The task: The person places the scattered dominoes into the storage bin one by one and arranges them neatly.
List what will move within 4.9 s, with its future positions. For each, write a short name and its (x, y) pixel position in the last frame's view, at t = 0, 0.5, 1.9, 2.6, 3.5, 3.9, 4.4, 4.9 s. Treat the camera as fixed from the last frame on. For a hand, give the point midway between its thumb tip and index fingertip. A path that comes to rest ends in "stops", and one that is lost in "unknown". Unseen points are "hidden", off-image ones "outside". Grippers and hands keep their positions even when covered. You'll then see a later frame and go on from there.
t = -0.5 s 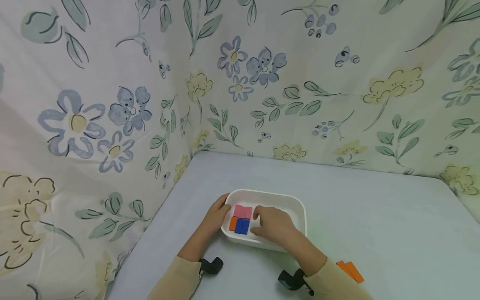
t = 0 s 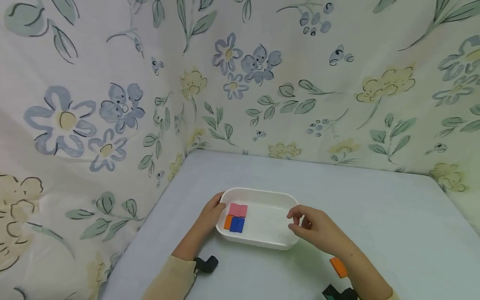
orange domino: (338, 267) (338, 267) (336, 266) (318, 242) (272, 212) (258, 207) (248, 212) (249, 212)
right hand: (289, 226) (328, 253) (339, 272) (320, 250) (273, 217) (258, 211) (247, 214) (248, 214)

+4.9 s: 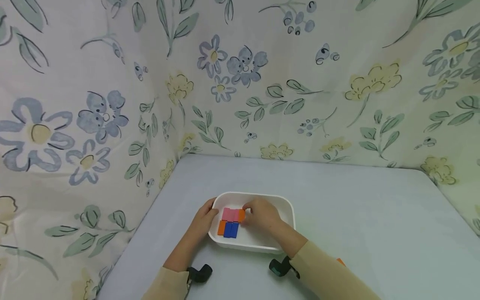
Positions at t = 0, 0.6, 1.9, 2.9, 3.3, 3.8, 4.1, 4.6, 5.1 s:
orange domino: (341, 262) (341, 262) (341, 262) (341, 262) (341, 262) (343, 269) (343, 270) (342, 277) (334, 262)
right hand: (241, 218) (243, 218) (277, 218) (333, 254) (339, 265) (341, 270) (342, 271) (342, 274) (335, 266)

